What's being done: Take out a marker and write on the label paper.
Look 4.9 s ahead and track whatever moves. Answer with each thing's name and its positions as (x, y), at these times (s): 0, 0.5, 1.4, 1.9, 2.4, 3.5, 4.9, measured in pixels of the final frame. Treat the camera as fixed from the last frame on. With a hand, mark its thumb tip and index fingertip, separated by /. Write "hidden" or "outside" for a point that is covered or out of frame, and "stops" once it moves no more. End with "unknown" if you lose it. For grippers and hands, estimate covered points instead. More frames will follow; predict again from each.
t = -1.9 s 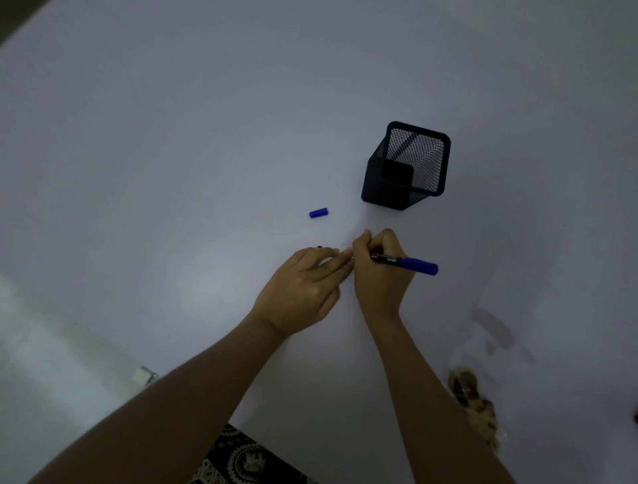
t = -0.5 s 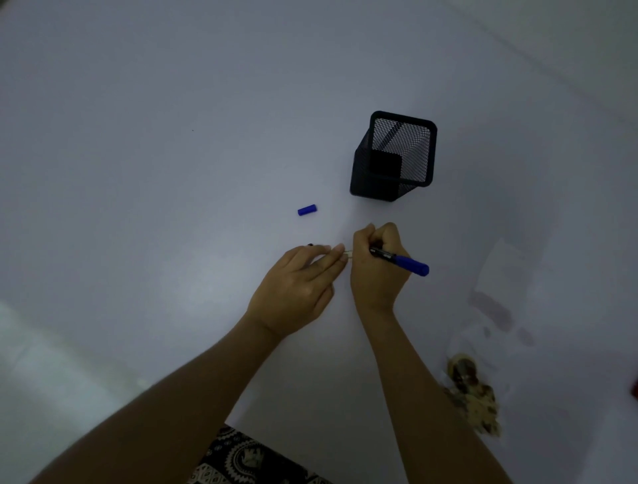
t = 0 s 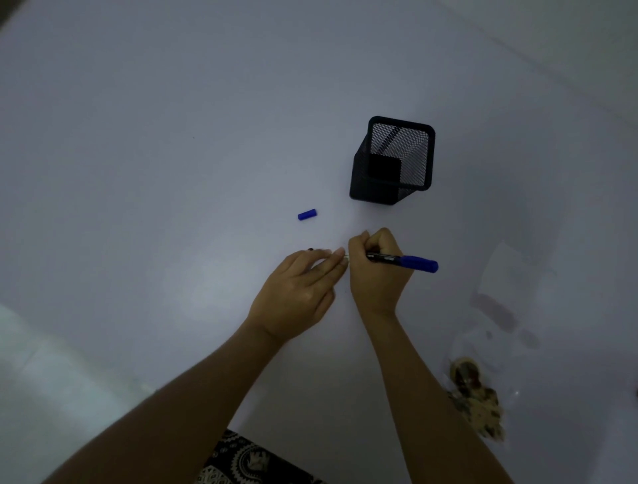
blue and black marker: (399, 260) (397, 259) (401, 265) (400, 262) (401, 263) (454, 270) hidden
right hand: (362, 232)/(365, 254) (360, 234)/(362, 253) (368, 232)/(368, 254) (369, 231)/(369, 254) (373, 235)/(376, 255) (406, 230)/(407, 261) unknown

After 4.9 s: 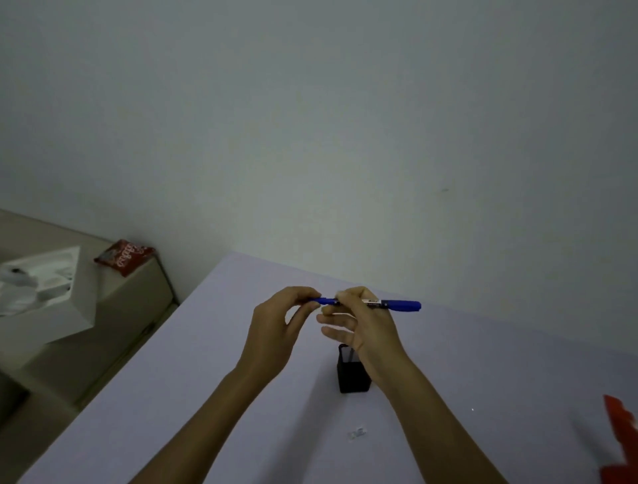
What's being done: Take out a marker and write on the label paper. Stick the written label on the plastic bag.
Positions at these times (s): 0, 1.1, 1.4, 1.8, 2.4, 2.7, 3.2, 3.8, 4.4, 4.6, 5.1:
blue and black marker: (373, 304) (381, 345) (374, 362) (360, 358) stops
small blue marker cap: (324, 300) (363, 349) hidden hidden hidden hidden hidden hidden hidden hidden hidden
small white sticker label: (357, 433) (357, 433) (357, 433) (357, 433) (357, 433) (354, 433) (361, 407) (366, 367) (398, 350) (402, 339) (400, 325)
white label backing strip: (357, 433) (357, 433) (357, 433) (357, 433) (357, 433) (354, 433) (361, 408) (364, 366) (393, 345) (396, 335) (394, 321)
left hand: (314, 302)/(319, 296) (352, 342)/(355, 337) (349, 366)/(352, 361) (352, 373)/(356, 368) (341, 412)/(345, 405) (339, 416)/(343, 407) (353, 390)/(355, 386) (369, 364)/(364, 356) (386, 360)/(389, 352) (391, 349)/(393, 346) (397, 326)/(392, 326)
right hand: (337, 293)/(334, 298) (376, 341)/(369, 346) (372, 363)/(370, 360) (382, 353)/(394, 345) (359, 427)/(363, 418) (361, 429)/(362, 423) (365, 405)/(361, 405) (368, 355)/(363, 356) (395, 336)/(388, 336) (400, 331)/(392, 330) (399, 322)/(392, 317)

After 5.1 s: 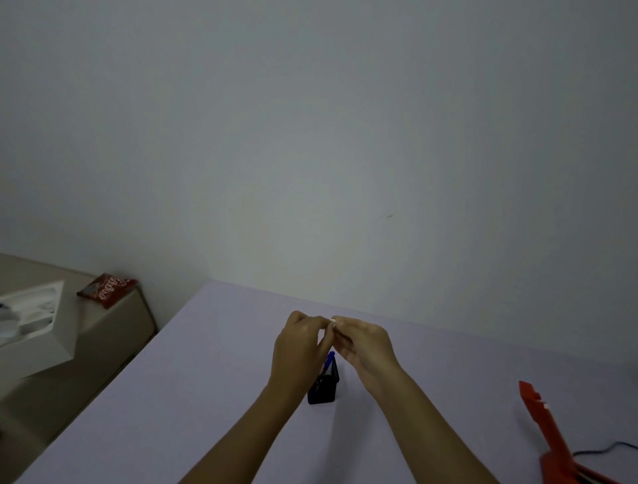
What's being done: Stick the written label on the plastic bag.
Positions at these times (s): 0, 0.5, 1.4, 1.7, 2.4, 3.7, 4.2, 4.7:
small white sticker label: (332, 322) (327, 322) (264, 376) (257, 385) (383, 428) (429, 451) stops
white label backing strip: (333, 322) (331, 323) outside stops
left hand: (334, 326)/(331, 326) (323, 316)/(330, 322) (254, 369)/(265, 372) (254, 378)/(263, 384) (380, 431)/(389, 421) (417, 453)/(416, 456) (418, 455)/(414, 457) (409, 482)/(420, 458)
right hand: (336, 323)/(332, 320) (334, 322)/(330, 319) outside (293, 402)/(286, 401) (397, 427)/(391, 431) (436, 455)/(439, 460) (436, 456)/(441, 462) (440, 456)/(442, 448)

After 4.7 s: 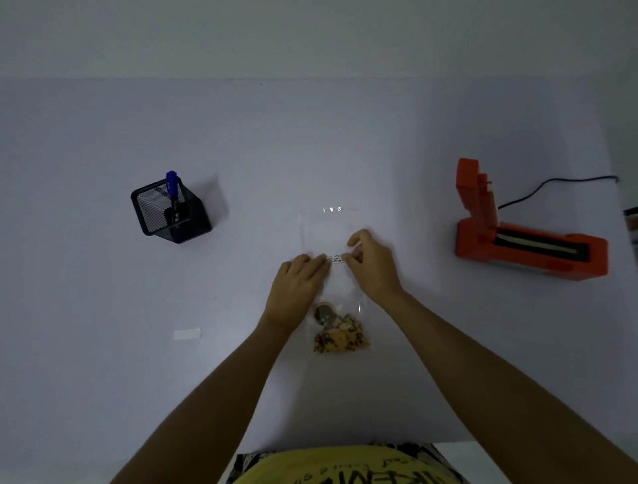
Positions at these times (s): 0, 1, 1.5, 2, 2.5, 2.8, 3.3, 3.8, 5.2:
small white sticker label: (335, 258) (336, 257) (334, 257) (336, 258) (334, 258) (334, 258) (314, 213) (307, 177) (310, 177)
clear plastic bag of dried pieces: (336, 282) (336, 282) (336, 282) (336, 282) (336, 282) (336, 282) (320, 237) (310, 201) (313, 205)
left hand: (313, 287)/(324, 262) (322, 279)/(327, 256) (324, 277)/(325, 259) (325, 277)/(326, 260) (327, 275)/(323, 258) (286, 283)/(282, 271) (290, 240)/(285, 236) (278, 209)/(273, 198) (573, 236)/(585, 210)
right hand: (347, 255)/(349, 246) (355, 272)/(348, 250) (357, 272)/(349, 258) (358, 273)/(351, 262) (359, 273)/(356, 261) (372, 282)/(377, 275) (348, 244)/(348, 238) (340, 209)/(344, 203) (595, 281)/(595, 257)

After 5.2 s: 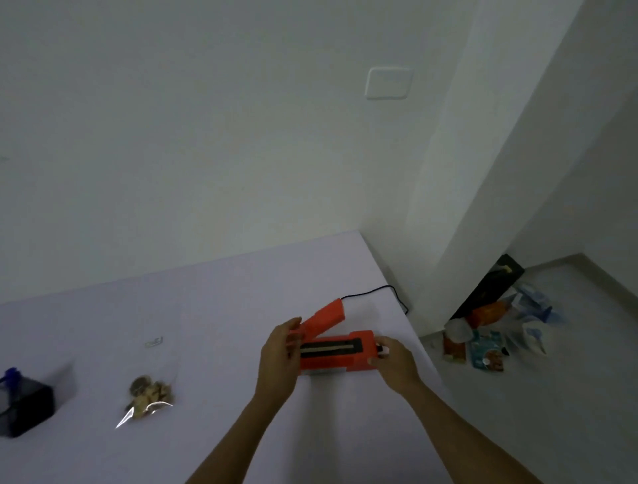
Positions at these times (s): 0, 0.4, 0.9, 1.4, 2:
red heat sealer: (332, 350) (330, 354) (317, 347) (268, 319) (261, 310)
left hand: (294, 340)/(298, 321) (285, 350)/(292, 340) (273, 342)/(269, 346) (220, 316)/(219, 322) (216, 314)/(203, 317)
right hand: (372, 368)/(368, 348) (379, 364)/(373, 342) (372, 353)/(358, 335) (309, 309)/(296, 303) (297, 307)/(300, 298)

